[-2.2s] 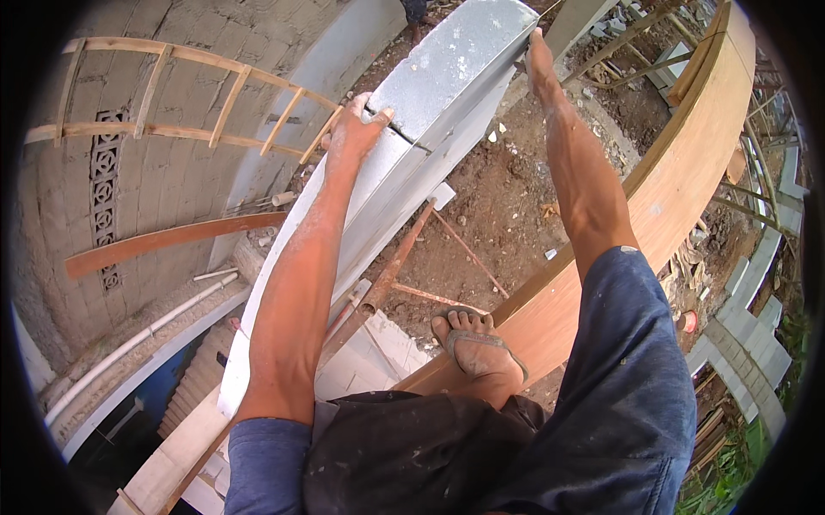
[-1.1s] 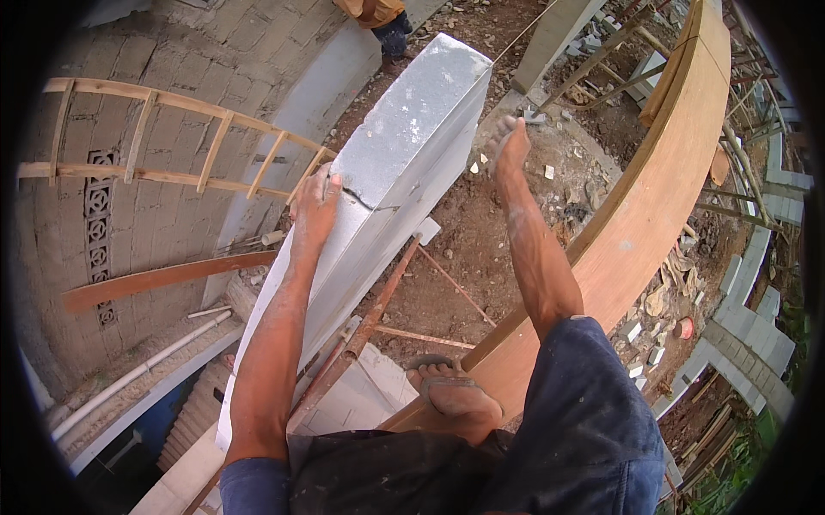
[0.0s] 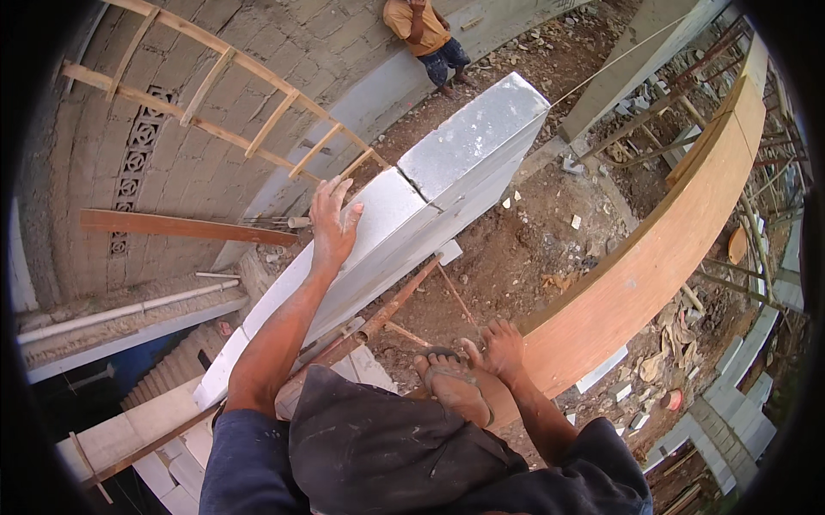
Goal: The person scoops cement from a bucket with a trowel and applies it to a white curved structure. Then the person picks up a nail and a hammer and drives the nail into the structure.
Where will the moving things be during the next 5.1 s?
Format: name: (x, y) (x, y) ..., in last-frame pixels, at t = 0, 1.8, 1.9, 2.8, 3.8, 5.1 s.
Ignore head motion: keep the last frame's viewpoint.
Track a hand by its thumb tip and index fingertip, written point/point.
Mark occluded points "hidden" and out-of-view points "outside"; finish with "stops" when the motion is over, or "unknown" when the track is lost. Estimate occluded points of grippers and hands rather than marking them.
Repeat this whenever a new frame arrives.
mortar bucket with yellow handle: hidden outside outside (250, 475) (226, 383) (243, 386)
steel trowel with wooden handle: hidden outside outside (247, 432) (250, 372) (385, 280)
left hand: (357, 204)/(345, 186) outside outside (271, 491)/(258, 489) (214, 439)/(207, 425) (208, 418)/(201, 399)
right hand: (465, 343)/(479, 334) (270, 356)/(264, 345) (265, 362)/(260, 353) (255, 437)/(250, 430) (267, 379)/(275, 356) (401, 320)/(422, 316)

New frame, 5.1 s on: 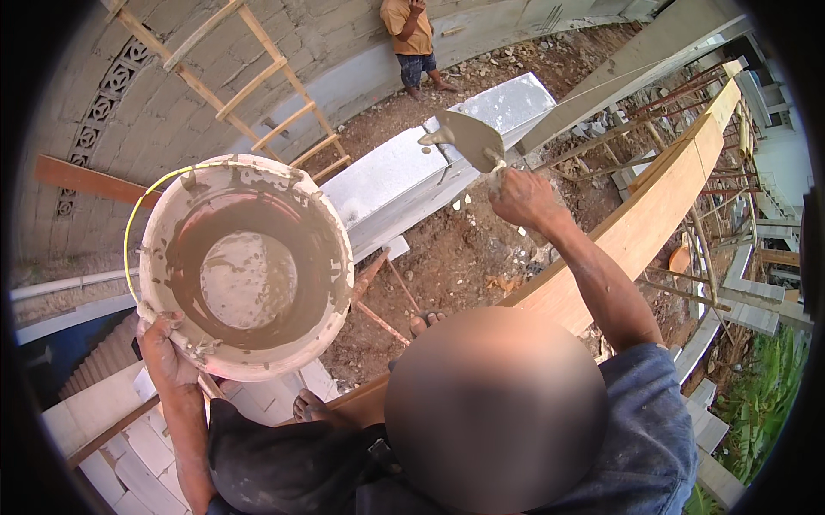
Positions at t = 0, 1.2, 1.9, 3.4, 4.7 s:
mortar bucket with yellow handle: (245, 268) (242, 275) (250, 286) (262, 266) (253, 268)
steel trowel with wooden handle: (482, 149) (489, 164) (361, 209) (523, 103) (463, 166)
left hand: (173, 316)/(167, 286) (170, 307)/(163, 276) (206, 274)/(200, 248) (191, 256)/(188, 234) (192, 254)/(192, 226)
right hand: (491, 190)/(505, 194) (508, 181)/(514, 183) (429, 244)/(439, 228) (566, 133)/(566, 123) (471, 186)/(489, 197)

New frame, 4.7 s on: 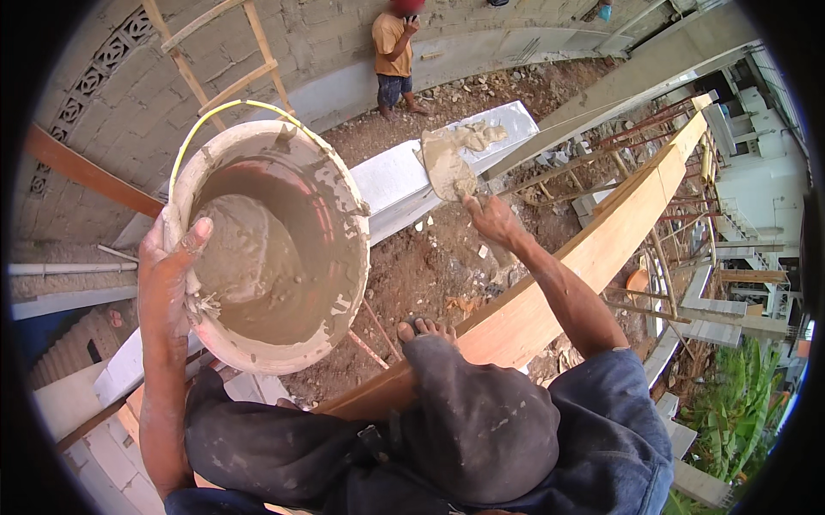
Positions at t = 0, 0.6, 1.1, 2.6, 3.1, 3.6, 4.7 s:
mortar bucket with yellow handle: (267, 247) (265, 248) (268, 249) (269, 248) (280, 264) (278, 246) (259, 243)
steel trowel with wooden handle: (455, 178) (532, 140) (476, 167) (446, 140) (312, 275) (332, 267) (496, 162)
left hand: (205, 220)/(199, 196) (188, 233)/(180, 216) (196, 228)/(192, 208) (213, 210)/(205, 192) (258, 227)/(241, 201) (213, 209)/(206, 199) (176, 218)/(176, 204)
right hand: (464, 196)/(476, 208) (538, 151)/(546, 157) (485, 177)/(483, 199) (488, 189)/(496, 183) (353, 291)/(360, 280) (392, 280)/(379, 268) (510, 172)/(505, 190)

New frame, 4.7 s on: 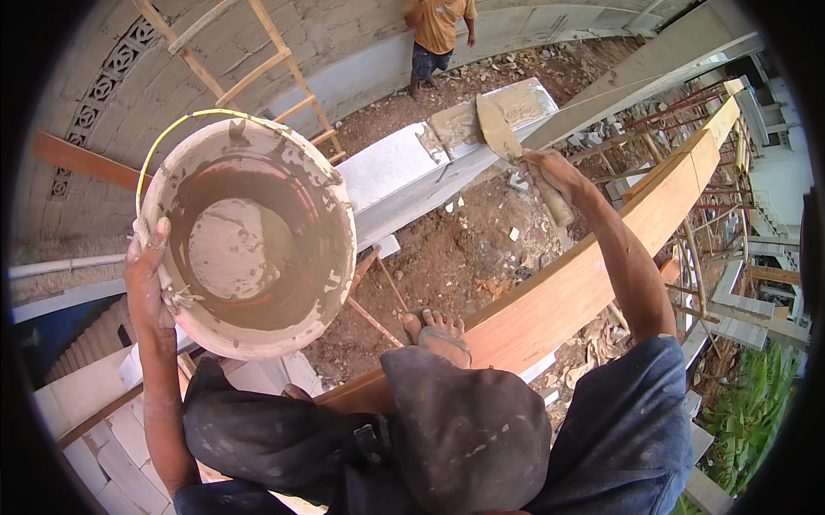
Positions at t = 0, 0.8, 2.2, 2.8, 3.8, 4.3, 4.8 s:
mortar bucket with yellow handle: (245, 238) (247, 239) (258, 255) (257, 268) (253, 242) stops
steel trowel with wooden handle: (508, 142) (528, 136) (313, 219) (309, 244) (501, 115) (523, 121) (478, 166)
left hand: (162, 222)/(166, 206) (159, 224)/(165, 208) (214, 226)/(210, 204) (227, 228)/(221, 197) (170, 229)/(173, 215) (171, 222)/(174, 207) (177, 212)/(181, 199)
right hand: (523, 152)/(519, 172) (540, 158)/(554, 167) (368, 240)/(372, 223) (359, 255)/(363, 245) (556, 133)/(557, 126) (549, 150)/(558, 150) (497, 183)/(508, 183)

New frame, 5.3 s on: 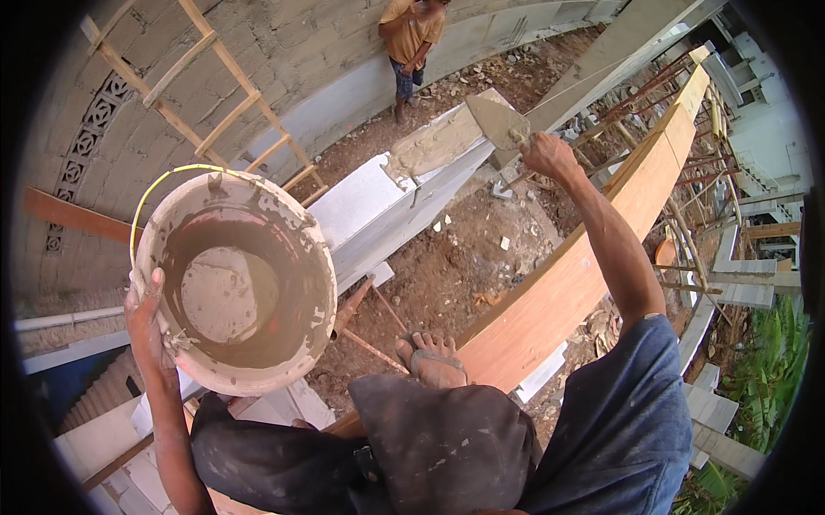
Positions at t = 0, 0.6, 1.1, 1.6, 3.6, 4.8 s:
steel trowel with wooden handle: (507, 129) (520, 126) (549, 141) (489, 191) (537, 117) (436, 226)
right hand: (522, 147)/(537, 151) (530, 142)/(536, 151) (554, 181)/(560, 176) (483, 224)/(489, 217) (552, 137)/(561, 138) (461, 246)/(456, 257)

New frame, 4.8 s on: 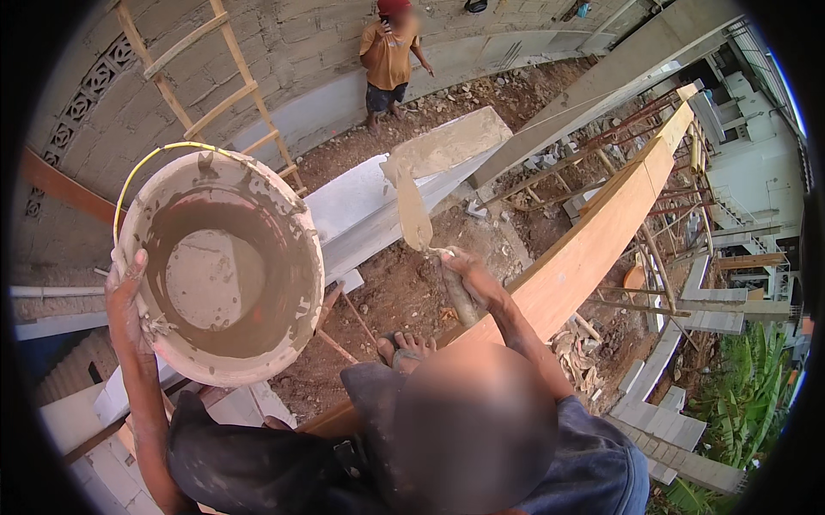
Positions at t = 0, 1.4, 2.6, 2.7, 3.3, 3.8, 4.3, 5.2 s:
mortar bucket with yellow handle: (219, 268) (217, 270) (116, 377) (106, 406) (133, 455) (129, 441) (173, 448) (195, 463)
steel trowel with wooden handle: (421, 232) (497, 174) (376, 263) (350, 251) (119, 393) (177, 414) (195, 277) (210, 331)
left hand: (140, 252)/(143, 237) (134, 262)/(135, 246) (88, 451)/(81, 435) unknown
right hand: (445, 253)/(438, 263) (505, 185)/(492, 201) (411, 282)/(427, 269) (389, 284)/(400, 273) (139, 392)/(136, 379) (183, 410)/(189, 390) (221, 277)/(217, 264) (222, 369)/(236, 365)

